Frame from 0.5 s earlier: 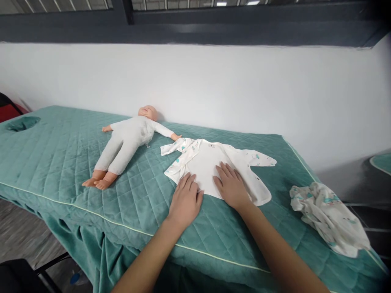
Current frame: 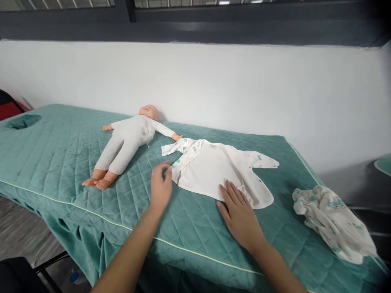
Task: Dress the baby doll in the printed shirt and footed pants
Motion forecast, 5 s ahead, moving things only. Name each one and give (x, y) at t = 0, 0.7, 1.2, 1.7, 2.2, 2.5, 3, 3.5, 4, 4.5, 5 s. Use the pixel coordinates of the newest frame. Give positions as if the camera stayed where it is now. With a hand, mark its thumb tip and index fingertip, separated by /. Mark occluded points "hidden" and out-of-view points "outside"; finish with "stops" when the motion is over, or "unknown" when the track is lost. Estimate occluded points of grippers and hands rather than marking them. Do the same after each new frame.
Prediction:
printed baby shirt: (214, 168) (217, 169) (222, 171) (222, 171) (224, 171) (224, 170) (217, 169) (219, 170) (219, 170) (217, 172) (215, 172)
left hand: (169, 169)/(171, 167) (168, 151)/(165, 142) (175, 165)/(176, 158) (184, 178)/(189, 175) (192, 185)/(201, 176) (189, 175)/(191, 174) (180, 177)/(182, 169) (191, 181)/(197, 181) (189, 181)/(196, 181) stops
right hand: (220, 203)/(219, 185) (195, 149)/(199, 144) (203, 149)/(205, 143) (208, 150)/(209, 143) (207, 148)/(209, 146) (203, 144)/(203, 141) (186, 154)/(186, 145) (183, 159)/(184, 150) (239, 158)/(241, 155) (263, 159)/(268, 155) (273, 157)/(272, 159)

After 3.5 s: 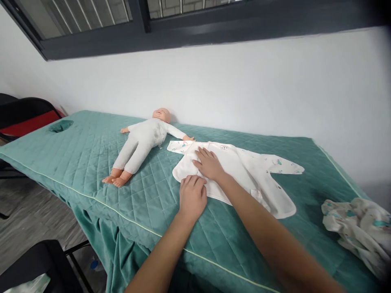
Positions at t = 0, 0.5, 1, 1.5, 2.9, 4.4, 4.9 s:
baby doll: (148, 133) (148, 133) (148, 133) (148, 133) (148, 133) (174, 124) (234, 154)
printed baby shirt: (231, 173) (231, 173) (229, 176) (227, 176) (226, 173) (259, 187) (259, 187)
left hand: (201, 184)/(207, 184) (199, 183)/(206, 184) (197, 183)/(204, 184) (197, 184)/(204, 184) (192, 166)/(190, 161) (162, 135)/(166, 129) unknown
right hand: (194, 161)/(194, 152) (254, 162)/(257, 158) (283, 164)/(290, 160) (296, 162)/(295, 164) (253, 160)/(251, 155) (184, 99)/(192, 104) (238, 129)/(245, 129)

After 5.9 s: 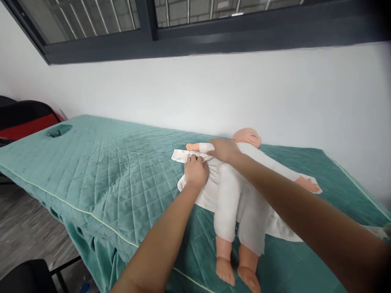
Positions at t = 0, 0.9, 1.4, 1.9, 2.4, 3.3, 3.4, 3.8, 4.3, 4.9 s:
baby doll: (243, 178) (259, 190) (271, 193) (271, 193) (271, 193) (271, 193) (271, 193) (271, 193) (271, 193) (247, 177)
printed baby shirt: (209, 187) (218, 188) (219, 185) (218, 185) (211, 180) (219, 172) (219, 172) (220, 170) (217, 169) (218, 173)
left hand: (204, 161)/(202, 161) (203, 160)/(204, 160) (201, 160)/(195, 158) (210, 166)/(210, 166) (230, 153)/(230, 156) (226, 201)/(226, 191) (218, 203)/(221, 196) (242, 199)/(241, 201) (254, 160)/(247, 153) (287, 187)/(286, 187)
right hand: (209, 152)/(211, 148) (213, 161)/(219, 158) (272, 154)/(269, 152) (289, 173)/(283, 173) (268, 175)/(265, 164) (257, 181)/(251, 165) (257, 181)/(251, 165) (257, 181)/(251, 165) (256, 179)/(251, 164) (247, 192)/(240, 179)

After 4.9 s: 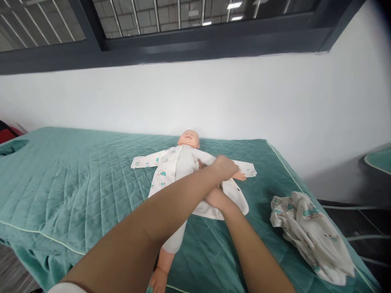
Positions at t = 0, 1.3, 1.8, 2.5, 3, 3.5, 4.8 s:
printed baby shirt: (167, 169) (210, 182) (212, 186) (191, 172) (176, 171) (181, 173) (183, 174)
left hand: (229, 174)/(231, 174) (207, 160)/(211, 158) (210, 163)/(211, 153) (176, 148)/(182, 147) (154, 179)/(160, 174) (152, 194)/(161, 186) (155, 199)/(159, 187)
right hand: (192, 183)/(189, 173) (264, 159)/(268, 171) (234, 163)/(230, 164) (214, 170)/(214, 163) (217, 170)/(218, 165) (218, 178)/(219, 170) (208, 206)/(211, 202)

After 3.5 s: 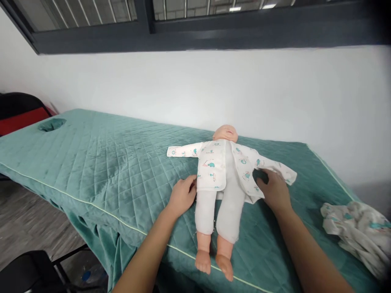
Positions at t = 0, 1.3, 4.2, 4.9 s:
left hand: (194, 185)/(202, 179) (197, 190)/(200, 179) (197, 142)/(206, 144) (175, 144)/(177, 145)
right hand: (258, 178)/(258, 170) (257, 205)/(256, 201) (260, 155)/(249, 153) (301, 168)/(293, 162)

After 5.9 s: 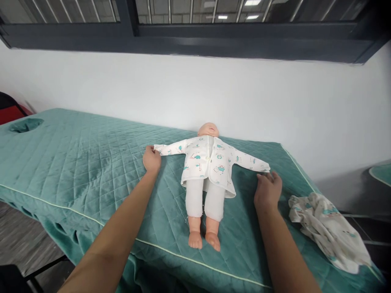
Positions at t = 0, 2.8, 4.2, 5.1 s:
printed baby shirt: (208, 160) (185, 159) stops
printed footed pants: (328, 229) (311, 223) hidden (177, 232)
right hand: (257, 174)/(269, 169) (315, 221)/(315, 221) unknown

